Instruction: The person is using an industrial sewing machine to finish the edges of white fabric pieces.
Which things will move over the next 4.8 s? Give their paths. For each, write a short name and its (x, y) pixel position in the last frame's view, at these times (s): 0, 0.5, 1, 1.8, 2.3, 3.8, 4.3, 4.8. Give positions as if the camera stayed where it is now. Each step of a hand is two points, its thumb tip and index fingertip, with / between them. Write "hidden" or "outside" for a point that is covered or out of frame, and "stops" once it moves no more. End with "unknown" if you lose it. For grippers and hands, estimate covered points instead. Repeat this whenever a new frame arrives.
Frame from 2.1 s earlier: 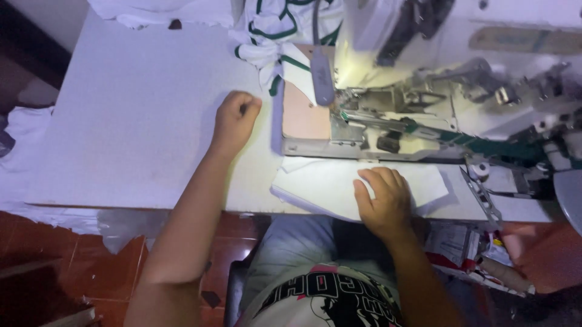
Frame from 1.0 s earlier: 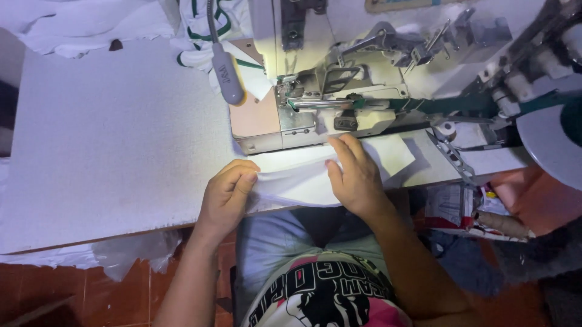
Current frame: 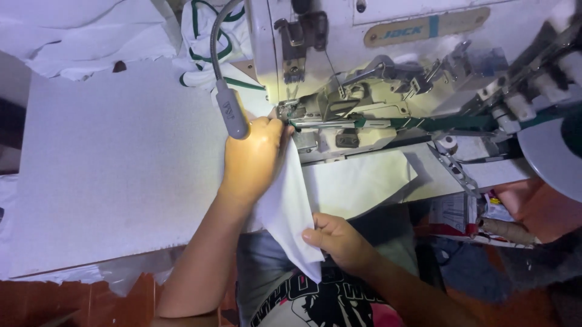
white fabric piece: (289, 204) (291, 201) (291, 196) (297, 197) (299, 197) (294, 199) (290, 191) (276, 164)
left hand: (289, 126)/(275, 136) (295, 154)/(286, 146) (306, 142)/(289, 120) (310, 150)/(288, 122) (309, 152)/(289, 120) (312, 157)/(291, 123) (279, 141)/(275, 134) (253, 114)/(260, 105)
right hand: (305, 236)/(293, 233) (306, 231)/(297, 229) (309, 226)/(299, 225) (310, 227)/(302, 228) (311, 221)/(303, 221) (307, 232)/(300, 225) (310, 236)/(302, 240) (294, 200)/(286, 197)

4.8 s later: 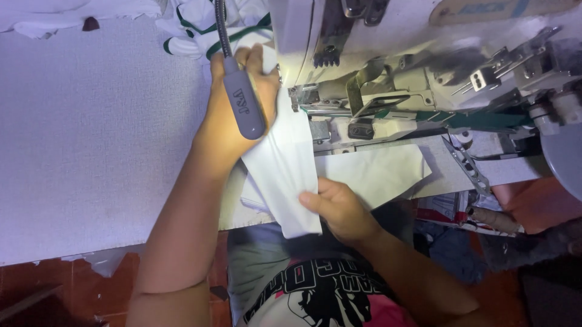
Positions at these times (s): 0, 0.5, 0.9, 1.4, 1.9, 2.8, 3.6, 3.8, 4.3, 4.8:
white fabric piece: (282, 154) (279, 130) (276, 116) (271, 122) (278, 117) (268, 82) (257, 64) (264, 61) stops
white fabric piece: (364, 174) (364, 174) (364, 174) (364, 174) (364, 174) (364, 174) (364, 174) (364, 174) (364, 174) (339, 189)
bunch of green-trimmed white pieces: (205, 23) (205, 23) (205, 23) (205, 23) (205, 23) (205, 23) (205, 23) (231, 10) (201, 37) (201, 37)
left hand: (258, 94)/(266, 84) (246, 62)/(256, 39) (287, 191)/(303, 159) (294, 191)/(302, 159) (309, 180)/(285, 133) (292, 97)/(248, 95) (241, 10)/(234, 27) (194, 39)/outside (229, 193)/(233, 186) (253, 207)/(246, 197)
right hand: (303, 197)/(291, 191) (295, 162)/(288, 161) (305, 184)/(308, 198) (315, 191)/(322, 177) (320, 201)/(316, 196) (307, 151)/(318, 130) (324, 192)/(325, 180) (323, 193)/(325, 181) (256, 202)/(255, 200) (262, 189)/(264, 197)

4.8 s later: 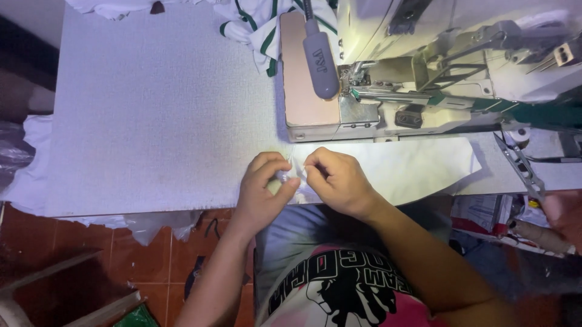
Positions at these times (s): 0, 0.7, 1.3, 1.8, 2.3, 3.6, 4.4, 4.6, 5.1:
white fabric piece: (382, 173) (368, 167) (395, 172) (381, 174) (346, 168) (466, 183) outside (550, 245) (473, 229)
left hand: (298, 180)/(291, 170) (304, 151)/(303, 153) (325, 165)/(326, 170) (337, 180)/(337, 170) (316, 172)/(315, 173) (313, 172)/(308, 163) (510, 250)/(496, 180) (459, 220)/(471, 182) (334, 218)/(339, 217)
right hand: (308, 163)/(309, 171) (380, 168)/(374, 163) (388, 174)/(395, 162) (351, 174)/(349, 164) (371, 154)/(367, 143) outside outside outside outside

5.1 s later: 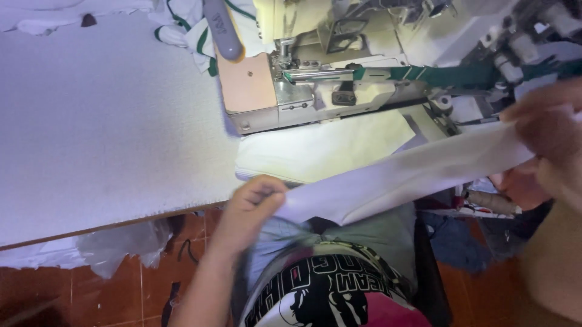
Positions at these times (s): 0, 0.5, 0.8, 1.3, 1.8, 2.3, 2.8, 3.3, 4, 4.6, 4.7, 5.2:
white fabric piece: (400, 177) (305, 140) (293, 132) (299, 150) (291, 153) (290, 151) (290, 149) (281, 131) (264, 88) (244, 74) (249, 80) (255, 62)
left hand: (282, 194)/(287, 193) (263, 74)/(260, 78) (271, 76)/(250, 77) (287, 102)/(277, 93) (299, 88)/(283, 67) (306, 98)/(288, 69) (306, 96)/(290, 65) (253, 72)/(262, 52) (231, 19)/outside (258, 126)/(273, 108) (259, 136)/(273, 109) (263, 130)/(274, 109)
right hand: (517, 122)/(514, 114) (389, 155)/(388, 151) (328, 131)/(337, 125) (323, 177)/(317, 174) (303, 208)/(288, 198) (300, 194)/(295, 199) (301, 200)/(294, 200) (303, 193)/(298, 203) (283, 134)/(279, 140) (291, 144)/(292, 164) (297, 147)/(297, 167) (308, 139)/(295, 134)

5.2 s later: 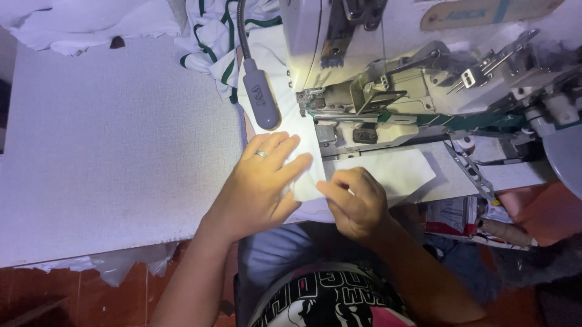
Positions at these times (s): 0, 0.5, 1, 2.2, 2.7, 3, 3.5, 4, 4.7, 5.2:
white fabric piece: (286, 114) (288, 106) (279, 78) hidden hidden hidden (245, 59) (255, 34) stops
green binding tape: (450, 121) (450, 121) (450, 121) (456, 119) (457, 120) (457, 119) (462, 123) stops
left hand: (291, 184)/(303, 163) (304, 148)/(277, 129) (274, 112)/(267, 99) (306, 75)/(302, 37) (310, 73)/(309, 45) (302, 76)/(304, 55) (311, 65)/(315, 44) (278, 69)/(263, 45) (278, 58)/(262, 42) (269, 49)/(260, 54)
right hand: (334, 189)/(321, 185) (324, 180)/(319, 175) (318, 140)/(318, 138) (457, 127)/(468, 126) (472, 127)/(469, 121) (474, 127)/(471, 121) (433, 162)/(427, 162) (401, 182)/(388, 177) (398, 185)/(383, 186) (396, 184)/(382, 186)

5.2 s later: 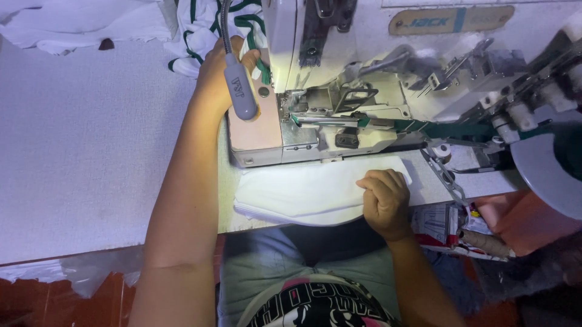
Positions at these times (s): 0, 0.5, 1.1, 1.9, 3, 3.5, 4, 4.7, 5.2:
white fabric piece: (238, 32) (237, 34) (187, 33) (135, 49) (159, 28) (159, 28) (159, 28) hidden hidden
green binding tape: (436, 130) (436, 130) (436, 130) (436, 130) (425, 128) (422, 128) (430, 130) (449, 127) (449, 127)
bunch of green-trimmed white pieces: (195, 38) (195, 38) (195, 38) (195, 38) (195, 38) (195, 38) outside (210, 39) hidden
left hand: (253, 49)/(245, 55) (250, 48)/(243, 58) (138, 3)/outside (67, 17)/outside (233, 68)/(240, 65) (198, 66)/(210, 60) (230, 20)/(241, 32) (221, 112)/(228, 104) (225, 119)/(232, 109)
right hand: (373, 184)/(360, 185) (373, 184)/(359, 185) (370, 183)/(355, 184) (365, 179)/(351, 181) (365, 177)/(352, 180) (366, 178)/(352, 179) (366, 183)/(351, 183) (441, 183)/(442, 170) (476, 182)/(471, 164)

